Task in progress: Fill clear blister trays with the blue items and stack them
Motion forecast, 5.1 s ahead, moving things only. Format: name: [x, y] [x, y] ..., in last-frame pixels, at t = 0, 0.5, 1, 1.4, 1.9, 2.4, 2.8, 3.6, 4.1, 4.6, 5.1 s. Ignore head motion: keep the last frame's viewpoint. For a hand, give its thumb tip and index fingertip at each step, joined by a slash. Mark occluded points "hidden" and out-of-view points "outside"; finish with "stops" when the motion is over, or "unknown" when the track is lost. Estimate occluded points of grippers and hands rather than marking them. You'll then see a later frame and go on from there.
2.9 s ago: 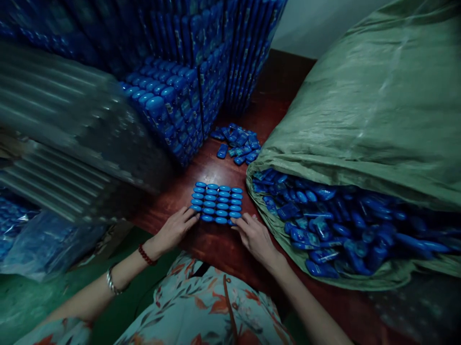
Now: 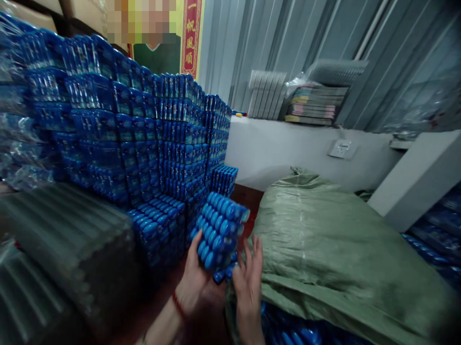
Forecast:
blister tray full of blue items: [220, 230] [233, 159] [228, 163] stops
left hand: [204, 232]/[215, 230] [233, 161]/[232, 159] [214, 204]/[214, 199] [213, 239]/[210, 232] [199, 255]/[198, 244] [144, 311]/[140, 292] outside outside outside outside [175, 330]/[178, 316]
right hand: [237, 260]/[257, 235] [235, 157]/[236, 153] [245, 172]/[247, 169] [222, 228]/[227, 228] [203, 247]/[205, 243] [181, 256]/[179, 247] outside/[145, 326] unknown

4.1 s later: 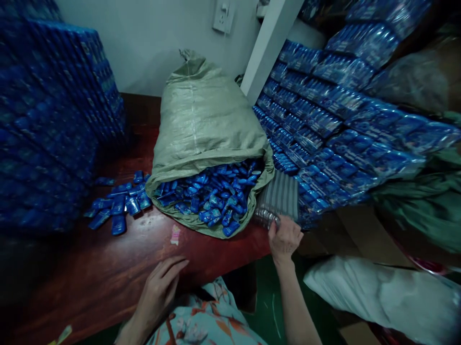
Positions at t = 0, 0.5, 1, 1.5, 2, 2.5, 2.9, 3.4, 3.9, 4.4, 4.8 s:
clear blister tray: [277, 202] [256, 233] [135, 254] [135, 254] [135, 254] [135, 254] [118, 264] [119, 287] [127, 275] [100, 272] [101, 287]
small blue item: hidden hidden hidden [112, 225] [118, 245] [115, 250] [110, 249] [113, 256] [133, 275] [118, 272] [107, 280]
small blue item: hidden hidden hidden [130, 205] [145, 221] [152, 225] [153, 228] [146, 261] [161, 267] [150, 230] [162, 260]
left hand: [176, 272]/[189, 262] [168, 267]/[172, 247] [107, 238]/[106, 230] [119, 232]/[116, 218] [99, 255]/[104, 246] [112, 254]/[110, 245] [111, 254]/[107, 243] [105, 259]/[108, 256] [111, 292]/[121, 278] [97, 291]/[106, 273] [95, 288]/[99, 282]
right hand: [273, 220]/[276, 215] [263, 236]/[271, 225] [163, 234]/[161, 223] [128, 211]/[125, 198] [145, 219]/[143, 211] [150, 229]/[152, 219] [152, 222]/[156, 220] [145, 254]/[145, 246] [160, 263]/[156, 260] [142, 230]/[141, 227] [158, 258]/[159, 255]

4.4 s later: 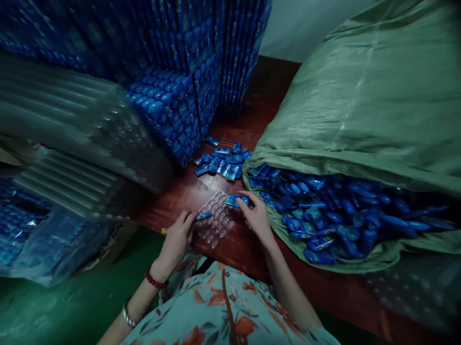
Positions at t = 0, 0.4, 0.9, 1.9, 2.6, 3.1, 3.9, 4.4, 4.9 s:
clear blister tray: [215, 219] [214, 232] [222, 241] [211, 210] stops
small blue item: [204, 217] [196, 216] [208, 227] [209, 210] [213, 198] [209, 192] stops
small blue item: [237, 201] [234, 231] [239, 247] [220, 211] [224, 199] [221, 195] stops
small blue item: hidden hidden hidden hidden hidden [211, 166] [184, 210] [184, 215] [207, 214]
small blue item: hidden hidden hidden hidden hidden [229, 170] [248, 217] [234, 214] [227, 211]
left hand: [195, 223]/[202, 215] [195, 221]/[196, 217] [200, 238]/[208, 227] [202, 217]/[209, 216] [214, 193]/[217, 183] [213, 169]/[216, 159] [183, 216]/[189, 205] [178, 210]/[180, 202] [201, 220]/[208, 211]
right hand: [236, 199]/[233, 195] [237, 230]/[235, 226] [245, 253]/[240, 241] [229, 215]/[223, 213] [228, 188]/[228, 185] [229, 176]/[229, 166] [250, 214]/[253, 209] [238, 220]/[233, 211] [235, 223]/[225, 213]

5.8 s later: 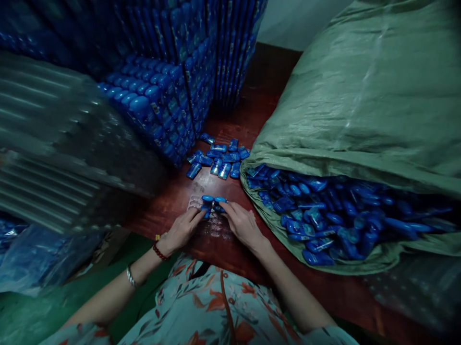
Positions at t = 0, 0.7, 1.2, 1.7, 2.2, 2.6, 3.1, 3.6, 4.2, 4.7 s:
small blue item: [194, 171] [194, 171] [193, 172] [189, 181] [202, 210] [204, 217] [206, 209] [202, 209] stops
small blue item: hidden hidden [224, 172] [232, 180] [215, 214] [216, 215] [213, 209] stops
small blue item: hidden hidden hidden hidden hidden hidden hidden [199, 160] [173, 212] [202, 221]
small blue item: hidden hidden hidden hidden hidden hidden hidden [213, 164] [242, 204] [217, 221]
left hand: [198, 219]/[208, 210] [204, 216]/[213, 211] [194, 175]/[195, 170] [190, 184]/[191, 178] [199, 214]/[204, 208] [198, 224]/[206, 217] [203, 214]/[208, 213] [206, 163]/[202, 156] [171, 214]/[174, 207] [195, 227]/[203, 220]
right hand: [227, 213]/[218, 205] [220, 215]/[210, 210] [229, 175]/[225, 168] [230, 185]/[229, 177] [223, 223]/[213, 215] [223, 218]/[214, 216] [219, 212]/[212, 207] [211, 168]/[215, 156] [237, 205]/[247, 197] [227, 227]/[214, 219]

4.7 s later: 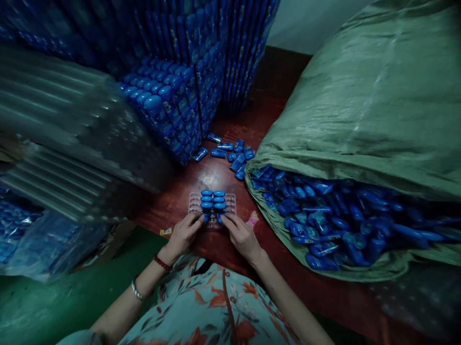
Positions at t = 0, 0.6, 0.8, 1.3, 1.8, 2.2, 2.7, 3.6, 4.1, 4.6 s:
clear blister tray: [212, 211] [212, 211] [212, 211] [212, 211] [212, 211] [212, 211] [212, 211] [212, 211] [212, 212] [210, 220]
small blue item: hidden hidden hidden [209, 147] [187, 212] [199, 216] [207, 218] [197, 231] stops
small blue item: hidden hidden hidden [225, 164] [232, 219] [222, 215] [219, 218] [211, 233] stops
left hand: [198, 223]/[207, 217] [203, 219]/[214, 213] [201, 209]/[209, 199] [216, 153]/[220, 151] [182, 219]/[190, 214] [194, 226]/[198, 215] [196, 234]/[211, 220] [220, 144]/[220, 133] [217, 167]/[221, 163] [201, 192]/[198, 181]
right hand: [230, 225]/[217, 217] [221, 217]/[211, 212] [229, 204]/[221, 193] [233, 163]/[229, 161] [241, 230]/[237, 224] [233, 225]/[220, 217] [222, 228]/[215, 225] [229, 136]/[237, 132] [218, 176]/[220, 165] [214, 169]/[210, 161]

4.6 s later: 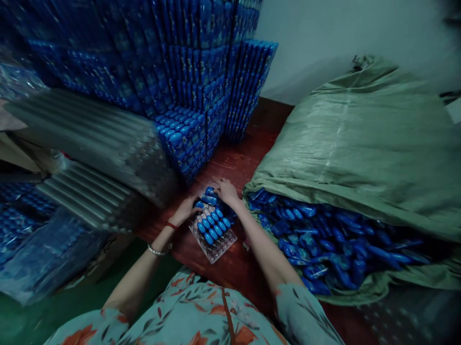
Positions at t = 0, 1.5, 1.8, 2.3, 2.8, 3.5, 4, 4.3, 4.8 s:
clear blister tray: [214, 233] [214, 233] [214, 233] [210, 237] [212, 239] [212, 242] stops
small blue item: [199, 204] [186, 245] [196, 245] [200, 251] [204, 251] stops
small blue item: [213, 193] [219, 259] [214, 257] [211, 257] [216, 256] stops
small blue item: hidden [207, 203] [207, 203] [207, 203] [207, 203] [205, 206] [198, 216] [194, 223] [198, 221]
small blue item: hidden [231, 218] [231, 218] [231, 218] [231, 218] [232, 219] [237, 230] [242, 236] [233, 229]
left hand: [203, 210]/[201, 200] [188, 244]/[183, 232] [192, 248]/[195, 241] [193, 263]/[206, 253] [202, 265]/[211, 260] [205, 211]/[207, 204] [195, 213]/[198, 206] [190, 225]/[195, 216] [189, 223]/[198, 221]
right hand: [216, 190]/[213, 182] [223, 257]/[224, 248] [221, 265]/[211, 254] [216, 270]/[208, 260] [215, 265]/[209, 256] [238, 215]/[239, 210] [243, 232]/[240, 224] [243, 239]/[243, 232] [235, 233]/[236, 228]

